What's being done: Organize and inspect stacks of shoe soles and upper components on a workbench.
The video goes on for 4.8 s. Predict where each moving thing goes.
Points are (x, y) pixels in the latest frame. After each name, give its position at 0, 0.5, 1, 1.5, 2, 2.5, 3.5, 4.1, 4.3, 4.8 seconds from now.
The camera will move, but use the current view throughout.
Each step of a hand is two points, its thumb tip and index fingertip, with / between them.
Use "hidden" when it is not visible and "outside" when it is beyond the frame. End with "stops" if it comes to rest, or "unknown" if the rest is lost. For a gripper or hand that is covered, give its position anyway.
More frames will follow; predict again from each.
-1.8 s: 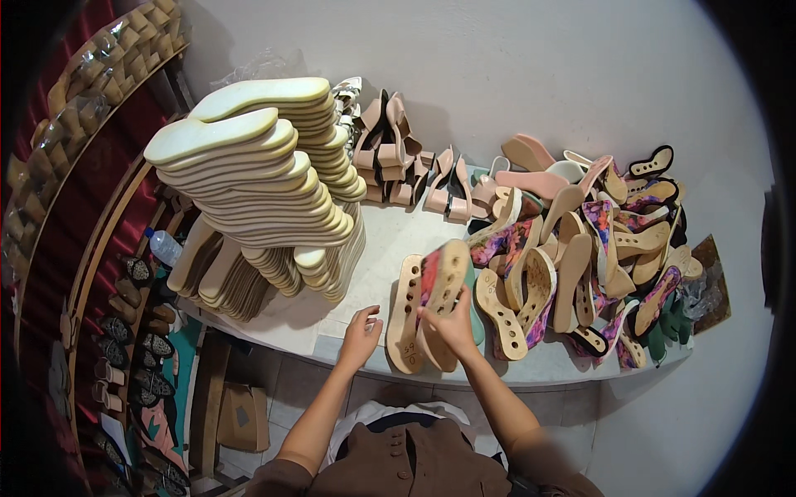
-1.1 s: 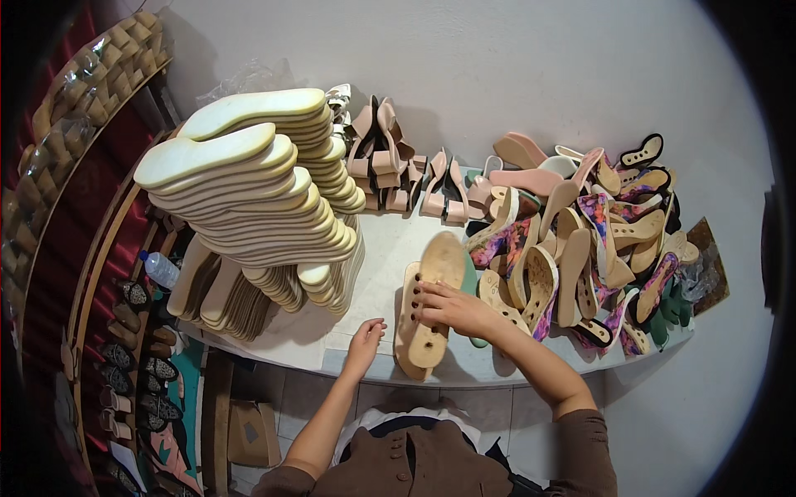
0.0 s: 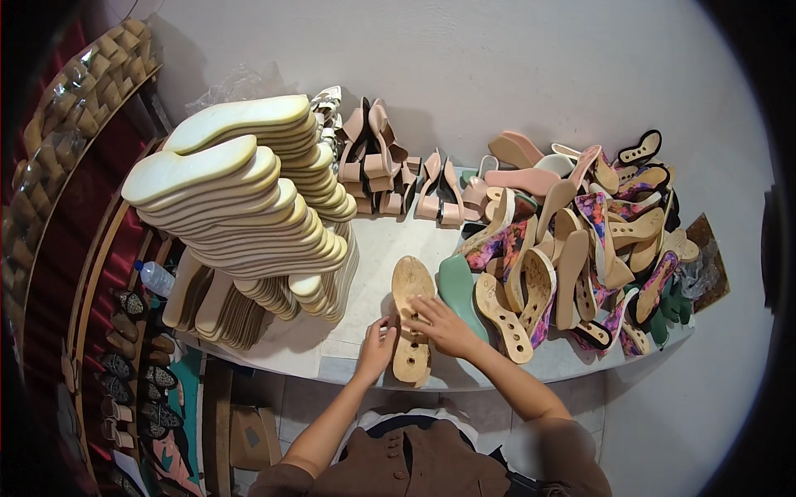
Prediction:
floral wooden wedge sole, plain face: (414, 317) (412, 311) (403, 311) (398, 302) stops
floral wooden wedge sole marked 05: (501, 318) (501, 318) (501, 318) (505, 307) (506, 309) (437, 295) (404, 320) (404, 314) (399, 314) (408, 310)
right hand: (426, 334)/(411, 319) (431, 319)/(411, 315) (419, 317)/(403, 312) (497, 323)/(506, 311) (488, 332)/(496, 314) (425, 326)/(449, 285) (409, 316)/(383, 321) (407, 317)/(385, 317) (411, 316)/(390, 299) (429, 295)/(425, 282)

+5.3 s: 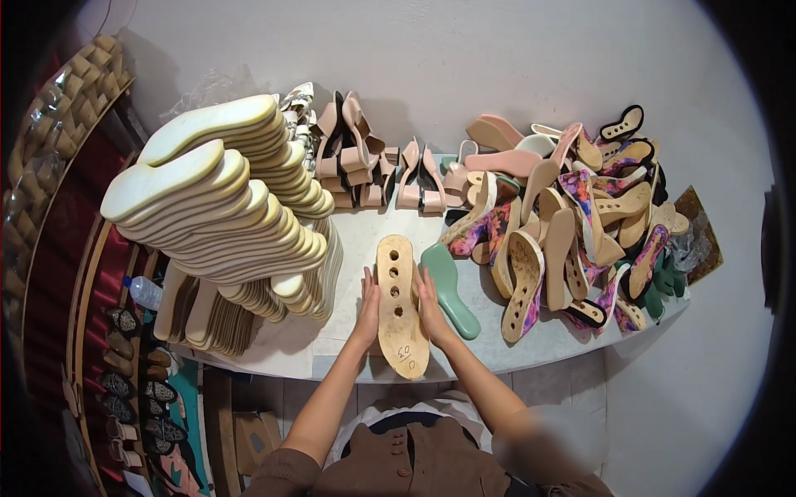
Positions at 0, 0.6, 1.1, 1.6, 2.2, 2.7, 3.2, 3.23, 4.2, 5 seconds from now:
floral wooden wedge sole, speckled face: (524, 287) (524, 287) (524, 287) (524, 287) (524, 287) (520, 285) (538, 269) (535, 270) (402, 292) (404, 300)
left hand: (371, 284)/(368, 272) (386, 284)/(371, 268) (365, 288)/(380, 281) (372, 289)/(391, 286) (447, 290)/(448, 270) (514, 310)/(500, 293) (525, 322)/(497, 298) (523, 324)/(494, 300) (421, 367)/(379, 320) (428, 372)/(389, 322)
right hand: (415, 288)/(417, 269) (415, 287)/(414, 268) (429, 287)/(419, 277) (421, 292)/(412, 281) (499, 280)/(495, 269) (521, 274)/(518, 243) (547, 246)/(556, 214) (545, 244)/(555, 211) (414, 258)/(422, 228) (426, 267)/(434, 245)

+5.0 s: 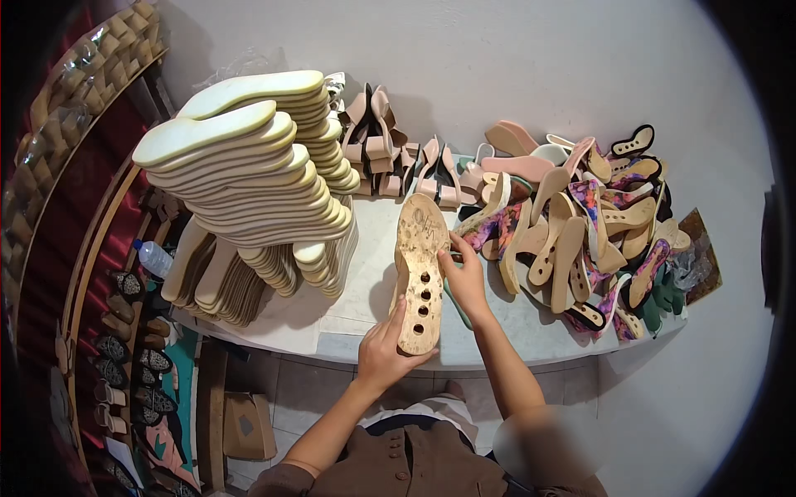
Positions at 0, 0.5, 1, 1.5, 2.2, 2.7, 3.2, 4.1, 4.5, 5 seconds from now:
green sole: (460, 308) (460, 308) (460, 308) (455, 272) (565, 189) (577, 195) stops
wooden sole without holes: (514, 246) (514, 246) (514, 246) (514, 246) (514, 246) (509, 245) (503, 278) (460, 286) (466, 285) (480, 286)
floral wooden wedge sole, white rim: (484, 215) (484, 215) (484, 215) (484, 215) (484, 215) (484, 215) (484, 215) (484, 215) (485, 218) (513, 197)
left hand: (434, 353)/(402, 299) (412, 342)/(385, 294) (379, 277)/(394, 277) (350, 285)/(360, 280) (522, 285)/(520, 275) (500, 283)/(476, 272) (484, 316)/(474, 308) (470, 336)/(439, 306) (466, 333)/(440, 303) (486, 308)/(462, 295)
right hand: (440, 252)/(448, 233) (442, 262)/(450, 244) (447, 274)/(432, 265) (446, 297)/(456, 282) (557, 234)/(569, 213) (547, 259)/(548, 242) (509, 284)/(511, 259) (455, 295)/(459, 277) (492, 215)/(499, 216) (518, 204)/(513, 206)

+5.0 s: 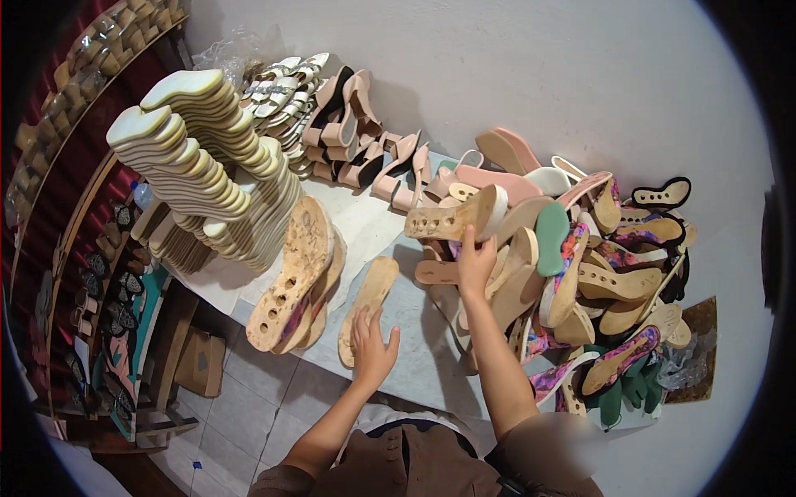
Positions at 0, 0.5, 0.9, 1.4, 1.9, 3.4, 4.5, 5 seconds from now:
floral wooden wedge sole, white rim: (456, 219) (449, 318) (432, 304) (372, 302) (370, 305) (381, 330) stops
floral wooden wedge sole marked 65: (565, 276) (565, 276) (565, 276) (565, 276) (565, 276) (576, 280) (431, 308) (404, 315)
left hand: (399, 331)/(379, 308) (433, 292)/(440, 287) (391, 319)/(363, 303) (373, 357)/(342, 328) (362, 360)/(345, 320) (504, 342)/(504, 323) (426, 374)/(385, 346) (373, 304)/(349, 253)
right hand: (469, 229)/(469, 229) (444, 360)/(468, 331) (483, 293)/(486, 278) (402, 261)/(408, 252) (404, 274)/(415, 260) (580, 299)/(592, 275) (461, 235)/(460, 219) (438, 357)/(431, 342)

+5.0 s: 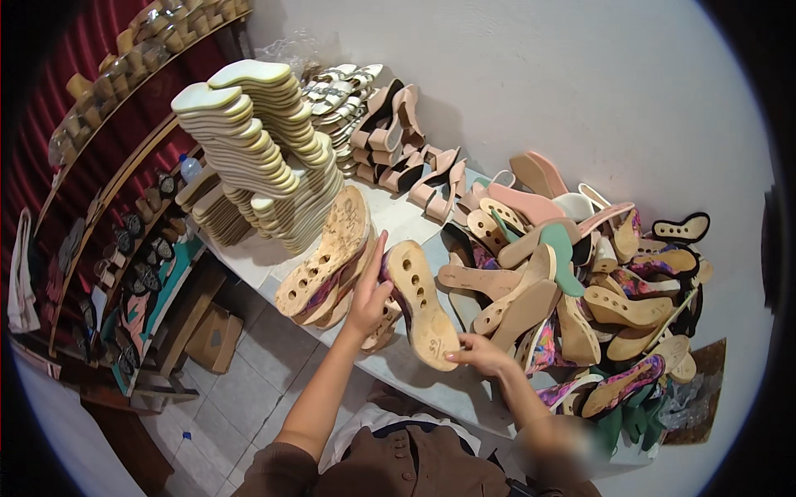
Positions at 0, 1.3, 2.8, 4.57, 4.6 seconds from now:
floral wooden wedge sole marked 65: (422, 304) (396, 279) (396, 287) stops
floral wooden wedge sole, stained face: (540, 345) (540, 345) (540, 345) (610, 327) (608, 328)
flat tan sole: (524, 317) (524, 317) (524, 317) (521, 339) (519, 343)
left hand: (395, 287)/(382, 240) (391, 343)/(374, 286) (437, 352)/(446, 331) (519, 357)/(511, 339) (519, 361)/(509, 337)
right hand: (448, 354)/(443, 341) (398, 311)/(412, 300) (444, 340)/(445, 329) (613, 341)/(627, 325) (614, 341)/(628, 325)

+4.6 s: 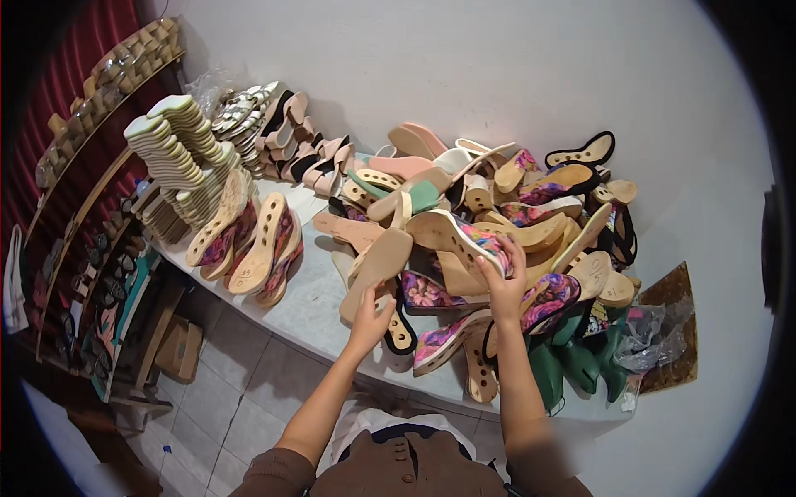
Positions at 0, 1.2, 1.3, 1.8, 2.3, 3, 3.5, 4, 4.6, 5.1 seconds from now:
floral wooden wedge sole, stained face: (460, 241) (302, 247) (298, 252) (276, 214) (259, 224) (261, 234) stops
flat tan sole: (376, 273) (309, 253) (309, 253) (309, 253) (309, 253) (309, 253) (309, 253) (309, 253) (343, 256) (446, 192)
left hand: (393, 299)/(382, 279) (263, 277)/(234, 247) (268, 284)/(241, 249) (277, 270)/(261, 237) (254, 273)/(242, 245) (253, 277)/(246, 251) (252, 278)/(240, 244) (250, 274)/(238, 242) (305, 293)/(311, 287) (368, 275)/(371, 265)
right hand: (481, 258)/(498, 240) (356, 220)/(350, 219) (348, 216)/(348, 213) (296, 262)/(306, 252) (254, 286)/(266, 261) (264, 286)/(267, 259) (265, 285)/(265, 258) (269, 287)/(269, 261) (335, 296)/(354, 267) (431, 227)/(450, 204)

